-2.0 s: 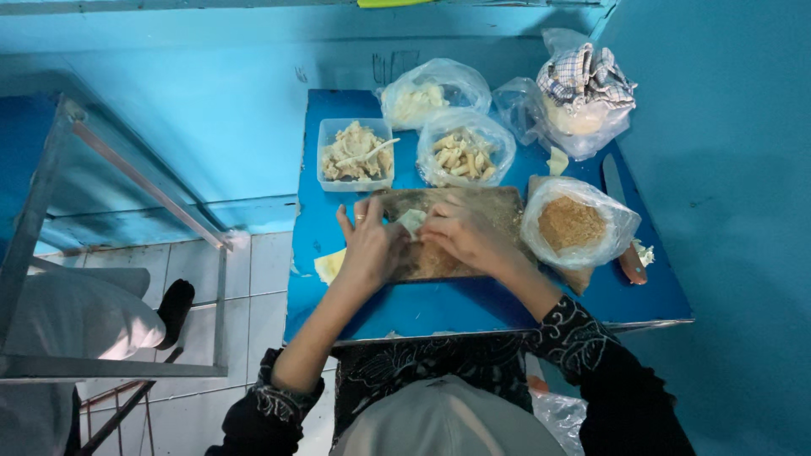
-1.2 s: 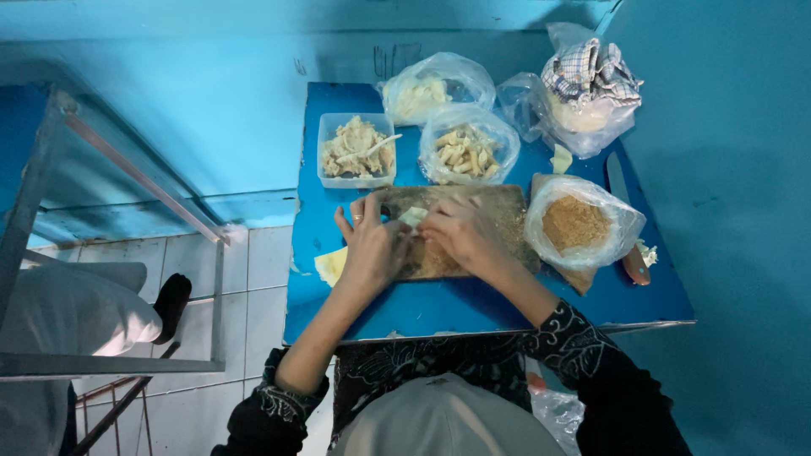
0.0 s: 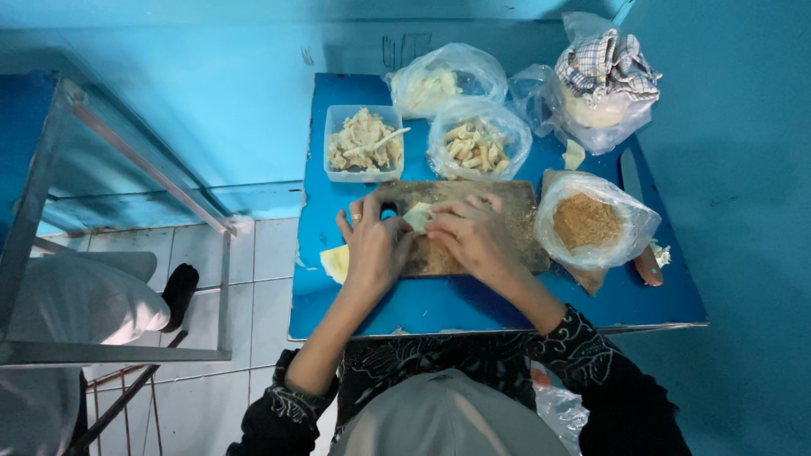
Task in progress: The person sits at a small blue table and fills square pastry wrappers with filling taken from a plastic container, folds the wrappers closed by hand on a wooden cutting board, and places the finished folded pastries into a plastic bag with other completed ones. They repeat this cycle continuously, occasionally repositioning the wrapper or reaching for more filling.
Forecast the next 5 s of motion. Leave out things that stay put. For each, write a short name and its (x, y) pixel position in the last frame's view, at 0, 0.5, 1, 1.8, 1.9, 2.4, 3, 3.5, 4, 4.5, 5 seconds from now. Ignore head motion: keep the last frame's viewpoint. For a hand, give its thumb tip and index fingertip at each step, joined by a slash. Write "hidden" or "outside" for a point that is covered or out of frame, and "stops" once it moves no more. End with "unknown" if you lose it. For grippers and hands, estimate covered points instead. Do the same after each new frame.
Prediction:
small pastry wrapper scrap: hidden hidden (420, 262) (423, 258) (421, 258) (424, 242) (503, 211) hidden hidden hidden (671, 253)
left hand: (410, 239)/(405, 232) (406, 247)/(404, 240) (410, 283)/(406, 265) (415, 273)/(408, 265) (410, 271)/(405, 267) (406, 241)/(398, 233) (390, 199)/(388, 183) (442, 174)/(448, 165) (439, 184)/(439, 185) (410, 205)/(403, 191) (474, 136)/(472, 133)
right hand: (433, 236)/(430, 228) (450, 242)/(455, 236) (431, 273)/(434, 265) (433, 271)/(437, 262) (432, 265)/(438, 257) (427, 238)/(435, 229) (509, 217)/(511, 211) (500, 133)/(494, 118) (500, 145)/(506, 132) (555, 143)/(552, 118) (681, 264)/(685, 251)

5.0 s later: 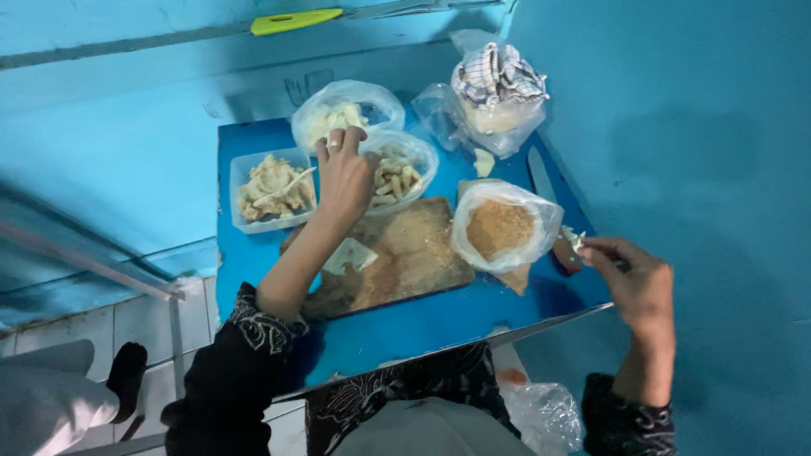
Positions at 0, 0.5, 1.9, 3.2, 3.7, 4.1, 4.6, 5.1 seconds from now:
left hand: (376, 166)/(374, 163) (384, 172)/(379, 169) (377, 166)/(373, 153) (260, 301)/(251, 294) (283, 288)/(276, 283) (309, 270)/(298, 267) (323, 263)/(312, 259) (325, 264)/(321, 258)
right hand: (587, 252)/(588, 239) (598, 256)/(604, 246) (575, 287)/(576, 277) (363, 237)/(353, 212) (484, 246)/(483, 209) (476, 244)/(478, 217) (356, 247)/(365, 225) (365, 252)/(361, 225)

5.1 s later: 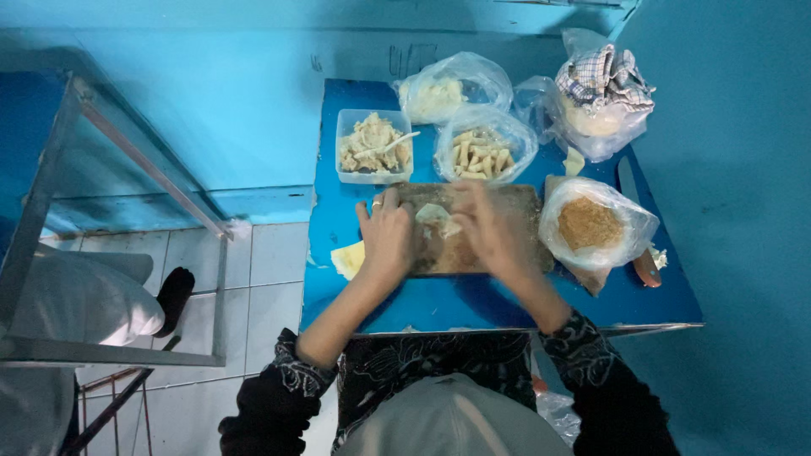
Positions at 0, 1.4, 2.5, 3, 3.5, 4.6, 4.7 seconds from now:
left hand: (412, 225)/(409, 219) (413, 235)/(414, 227) (424, 223)/(424, 213) stops
right hand: (457, 220)/(459, 195) (449, 232)/(446, 224) (436, 220)/(446, 216) (438, 216)/(440, 205) (436, 217)/(440, 209) (436, 224)/(440, 214) (437, 225)/(440, 218)

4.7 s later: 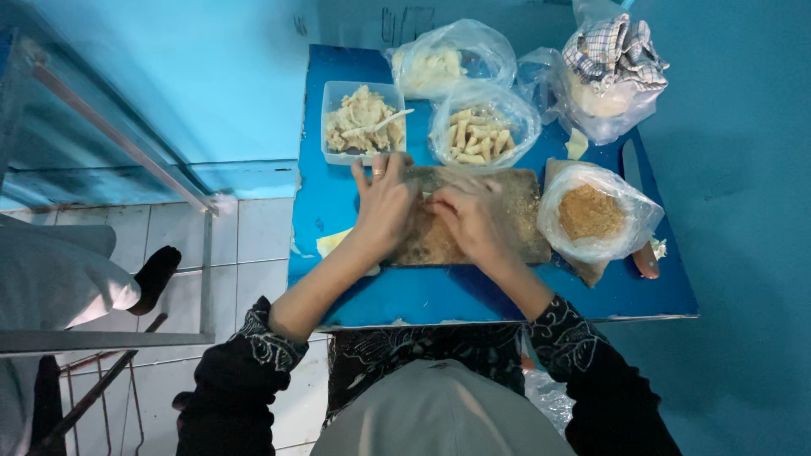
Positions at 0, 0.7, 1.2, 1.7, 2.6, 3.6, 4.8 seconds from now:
torn square pastry wrapper: (426, 198) (427, 189) (424, 186) (430, 259) (423, 250) (365, 225) hidden
stack of yellow pastry wrappers: (337, 247) (337, 247) (337, 247) (337, 247) (337, 247) (337, 247) (367, 265)
left hand: (414, 206)/(415, 196) (377, 184)/(372, 161) (373, 203)/(375, 179) (413, 263)/(419, 251) (413, 257)/(413, 248) (352, 233)/(354, 226) (352, 258)/(338, 241)
right hand: (431, 210)/(434, 202) (427, 165)/(437, 161) (426, 188)/(422, 170) (437, 246)/(429, 227) (431, 261)/(431, 239) (397, 221)/(375, 203) (426, 186)/(424, 160)

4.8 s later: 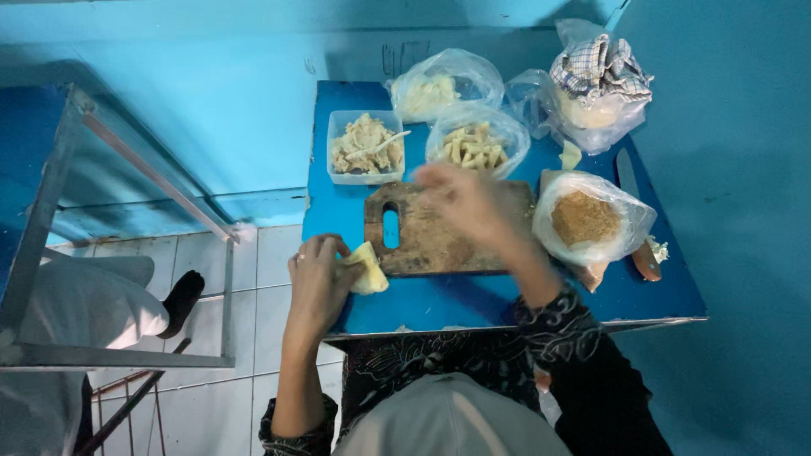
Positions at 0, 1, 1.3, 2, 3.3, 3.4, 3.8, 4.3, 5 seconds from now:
stack of yellow pastry wrappers: (366, 270) (412, 293) (475, 248) (449, 252) (400, 264) (390, 273) (371, 266) stops
square pastry wrapper: hidden hidden hidden hidden (472, 231) (471, 236) (437, 244) (436, 266) (449, 270)
left hand: (358, 270)/(345, 255) (346, 258)/(378, 236) (346, 260)/(373, 237) (438, 259)/(445, 248) (396, 260)/(397, 252) (385, 267)/(364, 244) (399, 267)/(396, 243) (418, 276)/(428, 263) (435, 277)/(437, 264)
right hand: (423, 200)/(420, 176) (419, 301)/(420, 284) (493, 254)/(497, 234) (454, 242)/(460, 209) (497, 227)/(488, 223) (490, 237)/(486, 228) (452, 262)/(450, 253) (462, 261)/(466, 234) (479, 247)/(484, 227)

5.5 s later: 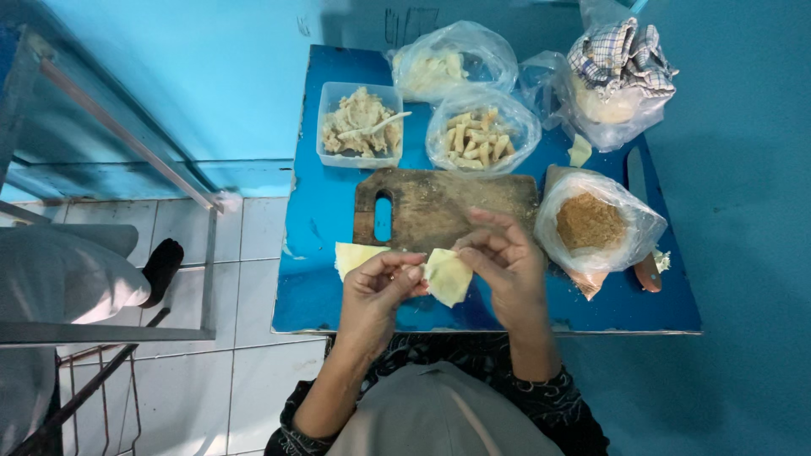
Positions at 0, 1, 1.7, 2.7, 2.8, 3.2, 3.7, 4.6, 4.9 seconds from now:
square pastry wrapper: (447, 276) (436, 254) (424, 263) (427, 263) (425, 267) (442, 274) (441, 268) (427, 221) (426, 226)
square pastry wrapper: hidden hidden hidden hidden hidden hidden hidden (352, 261) (378, 257)
left hand: (416, 272)/(422, 258) (436, 268)/(415, 233) (414, 262)/(409, 258) (421, 273)/(409, 246) (421, 274)/(412, 248) (425, 282)/(422, 252) (420, 286)/(414, 255) (359, 267)/(336, 259) (383, 272)/(365, 250)
right hand: (464, 253)/(473, 213) (454, 257)/(468, 227) (455, 267)/(481, 230) (439, 280)/(452, 261) (447, 277)/(460, 258) (471, 263)/(475, 233) (462, 268)/(471, 232) (453, 238)/(433, 224) (452, 249)/(447, 218)

